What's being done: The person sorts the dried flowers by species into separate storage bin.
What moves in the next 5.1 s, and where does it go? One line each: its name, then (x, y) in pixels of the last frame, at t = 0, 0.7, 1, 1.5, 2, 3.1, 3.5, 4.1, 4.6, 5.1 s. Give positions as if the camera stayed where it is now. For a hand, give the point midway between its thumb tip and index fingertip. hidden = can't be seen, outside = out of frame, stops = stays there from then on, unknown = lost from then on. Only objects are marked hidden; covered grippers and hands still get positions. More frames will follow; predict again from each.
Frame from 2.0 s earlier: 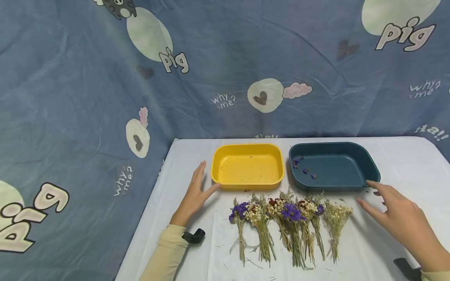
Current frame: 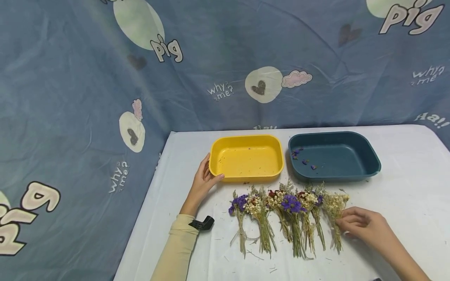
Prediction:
cream dried flower bunch: (335, 216) (335, 210) (330, 204) (323, 196) (313, 185) (283, 163) (270, 156) (251, 154) (243, 157) (243, 159)
right hand: (329, 218) (330, 211) (326, 206) (319, 199) (311, 189) (278, 166) (265, 159) (246, 155) (239, 158) (240, 161)

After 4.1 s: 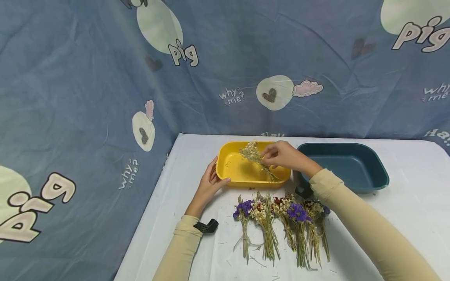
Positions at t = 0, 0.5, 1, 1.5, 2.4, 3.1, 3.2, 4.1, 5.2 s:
cream dried flower bunch: (259, 159) (250, 162) stops
right hand: (254, 160) (246, 162) (247, 166) (247, 167) (252, 156) (269, 149) (273, 152) (312, 205) (306, 231)

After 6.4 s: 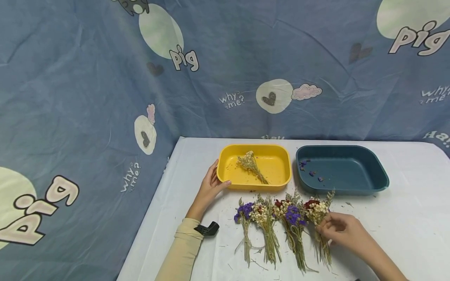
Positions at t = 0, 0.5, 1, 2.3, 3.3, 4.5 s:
red and white dried flower bunch: (319, 224) (322, 221) (324, 216) (308, 192) (287, 170) (258, 163)
right hand: (311, 228) (313, 224) (316, 216) (300, 193) (279, 171) (252, 163)

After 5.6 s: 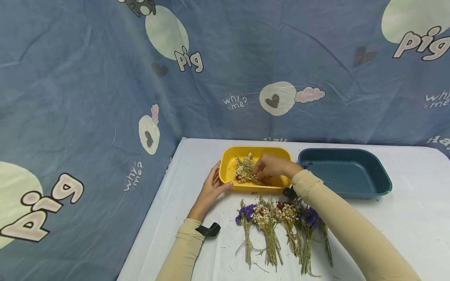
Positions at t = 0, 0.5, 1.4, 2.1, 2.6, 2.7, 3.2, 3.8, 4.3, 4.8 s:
right hand: (248, 175) (251, 173) (263, 182) (273, 208) (270, 219) (267, 224) (261, 238) stops

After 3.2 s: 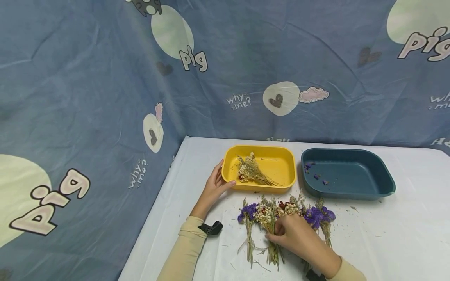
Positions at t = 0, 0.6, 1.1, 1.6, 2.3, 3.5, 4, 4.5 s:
white and red dried flower bunch with grass: (269, 224) (269, 226) (269, 227) (268, 228) (272, 221) (279, 189) (272, 177) (269, 165)
right hand: (263, 237) (264, 237) (264, 237) (264, 238) (268, 228) (276, 193) (270, 178) (266, 166)

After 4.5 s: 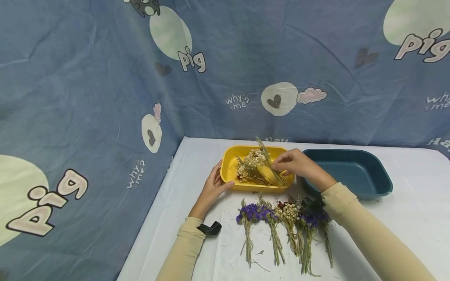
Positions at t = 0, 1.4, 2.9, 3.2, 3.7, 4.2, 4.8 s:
white and red dried flower bunch with grass: (267, 165) (259, 169) stops
right hand: (265, 167) (257, 170) (262, 172) (265, 181) (270, 196) (274, 209) (277, 216)

